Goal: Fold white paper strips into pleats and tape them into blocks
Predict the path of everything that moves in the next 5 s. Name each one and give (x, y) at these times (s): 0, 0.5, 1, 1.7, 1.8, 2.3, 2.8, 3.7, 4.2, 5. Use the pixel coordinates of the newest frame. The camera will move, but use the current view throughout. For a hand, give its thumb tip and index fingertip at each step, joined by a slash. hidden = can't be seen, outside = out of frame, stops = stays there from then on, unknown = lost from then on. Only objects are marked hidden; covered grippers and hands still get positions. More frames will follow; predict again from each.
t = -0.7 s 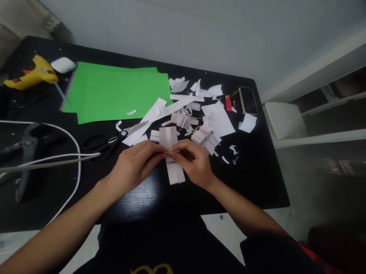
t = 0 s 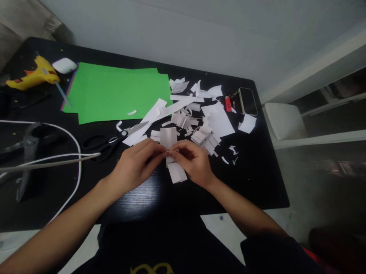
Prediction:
folded white paper strip: (172, 155) (170, 152) (171, 156) (171, 158) (172, 161) (167, 176) (166, 175) (168, 162) (168, 160) (164, 155)
left hand: (164, 155)/(166, 153) (162, 152)/(166, 151) (163, 155)/(165, 153) (163, 157)/(167, 157) (164, 160)/(169, 159) (162, 169)/(166, 171) (162, 168)/(163, 169) (165, 162)/(168, 162) (166, 159)/(168, 157) (162, 152)/(165, 150)
right hand: (168, 153)/(170, 153) (170, 153)/(170, 151) (169, 154)/(169, 153) (179, 157)/(167, 152) (181, 162)/(167, 155) (180, 175)/(174, 171) (177, 164)/(176, 165) (173, 159)/(171, 162) (174, 155)/(172, 158) (168, 156)/(171, 153)

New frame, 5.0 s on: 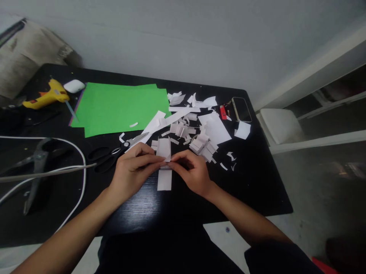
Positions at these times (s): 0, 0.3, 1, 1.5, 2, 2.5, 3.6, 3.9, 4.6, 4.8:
right hand: (168, 164)/(171, 161) (173, 161)/(170, 162) (171, 164)/(167, 165) (170, 165)/(167, 164) (171, 163)/(169, 164) (169, 162)/(174, 156) (170, 161)/(169, 160) (172, 161)/(168, 150) (170, 163)/(168, 164) (169, 164)/(168, 164)

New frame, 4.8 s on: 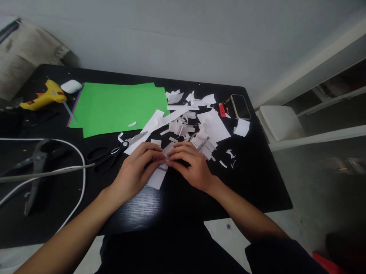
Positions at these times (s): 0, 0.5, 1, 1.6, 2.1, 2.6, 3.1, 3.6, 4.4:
folded white paper strip: (163, 164) (166, 159) (166, 158) (162, 166) (162, 168) (162, 171) (161, 179) (161, 181) (164, 167)
left hand: (161, 160)/(164, 158) (160, 161)/(163, 158) (161, 161)/(164, 159) (160, 160)/(164, 160) (160, 162)/(164, 161) (164, 166)/(170, 163) (164, 168)/(163, 163) (164, 170)/(161, 163) (161, 168)/(163, 164)
right hand: (168, 162)/(167, 162) (170, 162)/(166, 162) (171, 160)/(167, 161) (170, 161)/(166, 163) (169, 162)/(167, 164) (170, 162)/(168, 164) (170, 168)/(170, 169) stops

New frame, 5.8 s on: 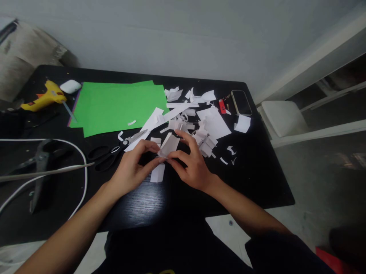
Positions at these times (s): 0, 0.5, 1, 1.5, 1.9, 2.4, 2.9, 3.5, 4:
folded white paper strip: (164, 156) (162, 156) (162, 157) (167, 167) (166, 174) (166, 171) (164, 159) stops
left hand: (162, 159)/(158, 151) (162, 157)/(155, 149) (162, 158)/(155, 146) (167, 167)/(163, 158) (170, 173)/(164, 160) (170, 169)/(163, 158) (164, 157)/(157, 148) (164, 156)/(161, 152) (166, 156)/(165, 154)
right hand: (171, 159)/(168, 159) (171, 160)/(166, 159) (165, 164)/(177, 136) (167, 163)/(169, 149) (169, 168)/(168, 157) (171, 153)/(170, 150) (165, 163)/(172, 143) (166, 161)/(173, 147) (167, 160)/(170, 151)

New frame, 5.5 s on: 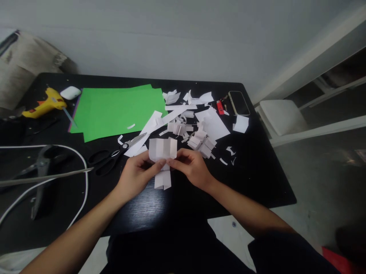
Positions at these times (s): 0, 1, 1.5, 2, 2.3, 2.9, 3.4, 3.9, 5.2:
folded white paper strip: (163, 161) (166, 160) (168, 159) (168, 156) (165, 154) (157, 165) (159, 165) (165, 156) (160, 164)
left hand: (165, 162)/(165, 161) (164, 159)/(160, 164) (163, 158)/(159, 167) (167, 158)/(163, 158) (163, 154)/(161, 158) (161, 160)/(159, 156) (158, 164)/(160, 157) (166, 158)/(164, 153) (166, 162)/(163, 161)
right hand: (165, 163)/(171, 164) (165, 161)/(169, 160) (167, 160)/(173, 165) (167, 158)/(171, 158) (169, 156)/(173, 154) (169, 163)/(170, 154) (168, 159)/(169, 148) (168, 159)/(177, 138) (168, 164)/(168, 160)

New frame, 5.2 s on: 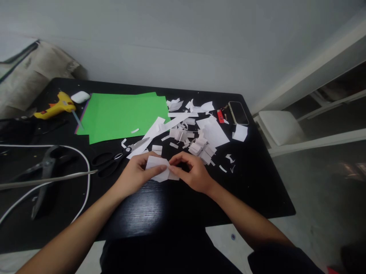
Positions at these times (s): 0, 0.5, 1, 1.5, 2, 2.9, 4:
folded white paper strip: (161, 168) (165, 170) (166, 169) (165, 170) (167, 161) (169, 164) (166, 169)
left hand: (167, 166)/(164, 166) (161, 159)/(162, 161) (158, 160)/(161, 161) (159, 158)/(159, 154) (165, 161)/(161, 150) (167, 164)/(164, 164) (161, 164)/(165, 165)
right hand: (169, 168)/(169, 165) (172, 164)/(169, 163) (168, 168)/(171, 159) (166, 172)/(168, 160) (169, 163)/(172, 156) (167, 170)/(170, 160) (173, 161)/(170, 161)

